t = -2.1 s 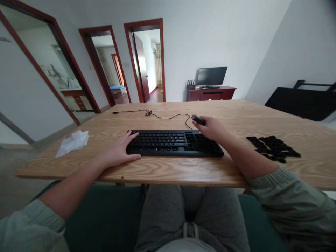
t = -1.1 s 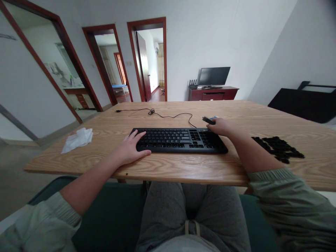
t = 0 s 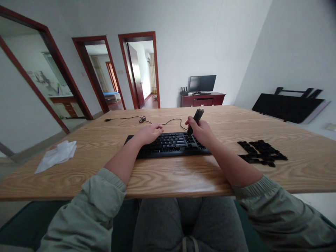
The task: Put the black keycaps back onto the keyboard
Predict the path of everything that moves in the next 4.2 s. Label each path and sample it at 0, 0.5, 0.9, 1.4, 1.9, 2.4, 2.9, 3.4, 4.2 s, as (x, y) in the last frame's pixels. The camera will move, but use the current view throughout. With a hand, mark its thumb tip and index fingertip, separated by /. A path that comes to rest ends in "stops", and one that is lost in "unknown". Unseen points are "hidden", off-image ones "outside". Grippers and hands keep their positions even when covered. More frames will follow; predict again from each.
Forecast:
black handheld prying tool: (196, 119) (193, 125) (193, 126) (200, 128) (200, 128) (196, 128) (190, 125) (199, 129) (202, 127)
left hand: (164, 129)/(163, 129) (130, 127)/(130, 131) (134, 128)/(133, 133) (135, 128)/(134, 132) (170, 136)/(169, 133) (178, 139)/(181, 138) (176, 136)/(178, 135) (179, 138)/(182, 138) (179, 139)/(184, 138)
right hand: (188, 117)/(186, 125) (178, 130)/(183, 133) (178, 131)/(183, 134) (187, 132)/(188, 135) (185, 132)/(190, 138) (184, 132)/(188, 139) (178, 130)/(185, 137) (185, 134)/(193, 141) (188, 135)/(192, 138)

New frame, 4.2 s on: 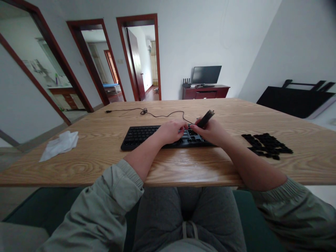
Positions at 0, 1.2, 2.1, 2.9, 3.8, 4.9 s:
black handheld prying tool: (205, 119) (207, 125) (210, 123) (198, 115) (201, 109) (187, 114)
left hand: (181, 131)/(186, 130) (184, 137)/(185, 139) (189, 138)/(192, 134) (185, 139)/(184, 137) (188, 138)/(186, 135) (176, 115)/(175, 114)
right hand: (191, 127)/(195, 130) (190, 132)/(194, 132) (195, 134)/(195, 131) (191, 116)/(190, 123) (196, 103)/(194, 117) (179, 117)/(181, 118)

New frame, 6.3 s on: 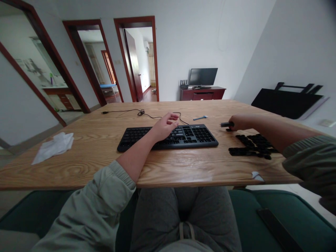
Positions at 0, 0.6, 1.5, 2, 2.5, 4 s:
black handheld prying tool: (227, 125) (226, 123) (232, 123) (239, 122) (234, 116) (246, 123)
small bunch of black keycaps: (229, 130) (227, 128) (233, 127) (241, 128) stops
left hand: (178, 123)/(178, 119) (178, 123)/(178, 120) (175, 120)/(175, 118) (175, 120)/(175, 118) (166, 114)/(166, 113) (137, 116)/(137, 117)
right hand: (231, 130)/(232, 131) (228, 127)/(229, 128) (235, 126)/(237, 128) (240, 128)/(243, 129) (233, 120)/(237, 120) (247, 128)/(251, 129)

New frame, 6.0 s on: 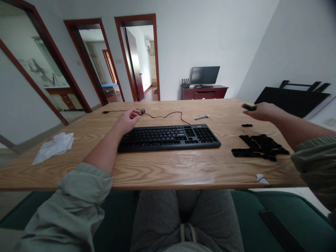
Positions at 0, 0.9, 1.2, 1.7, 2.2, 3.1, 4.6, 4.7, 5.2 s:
black handheld prying tool: hidden (182, 120) (182, 122) (183, 122) (183, 123) (183, 123) (186, 123) stops
left hand: (141, 117)/(140, 115) (171, 134)/(174, 133) (169, 135)/(172, 136) (169, 135)/(171, 135) (169, 134)/(171, 134) (168, 132)/(169, 132) (165, 130)/(166, 129) (162, 126)/(163, 125) (128, 116)/(127, 115)

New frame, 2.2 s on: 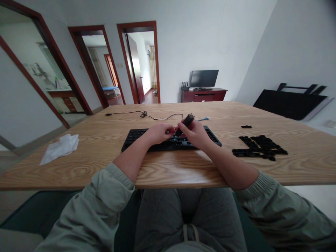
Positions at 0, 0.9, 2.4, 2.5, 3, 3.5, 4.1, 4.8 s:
left hand: (172, 135)/(173, 135) (171, 133)/(172, 133) (168, 131)/(169, 130) (165, 127)/(166, 126) (132, 118)/(131, 117) (165, 138)/(165, 137) (173, 141)/(174, 143) (171, 141)/(171, 141)
right hand: (178, 125)/(178, 128) (176, 129)/(176, 131) (177, 129)/(179, 131) (176, 130)/(179, 131) (178, 129)/(181, 131) (175, 127)/(179, 130) (177, 127)/(180, 129) (178, 134)/(180, 134)

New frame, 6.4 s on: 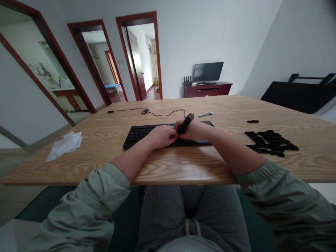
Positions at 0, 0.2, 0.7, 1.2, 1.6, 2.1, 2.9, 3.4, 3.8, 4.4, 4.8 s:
black handheld prying tool: (186, 123) (190, 124) (189, 121) (189, 123) (189, 120) (188, 119) (185, 116) (188, 115) stops
left hand: (175, 138)/(176, 140) (177, 138)/(177, 140) (180, 136)/(177, 133) (179, 136)/(178, 136) (177, 141)/(182, 136) (181, 140)/(184, 134) (175, 140)/(178, 137) (175, 140)/(179, 135) stops
right hand: (180, 134)/(178, 132) (183, 136)/(180, 134) (179, 135)/(179, 132) (182, 117)/(182, 117) (181, 122)/(181, 124) (179, 123)/(179, 125) (177, 112)/(180, 119) (179, 110)/(182, 118) (179, 110)/(181, 118) (179, 109)/(181, 117) (180, 107)/(182, 114)

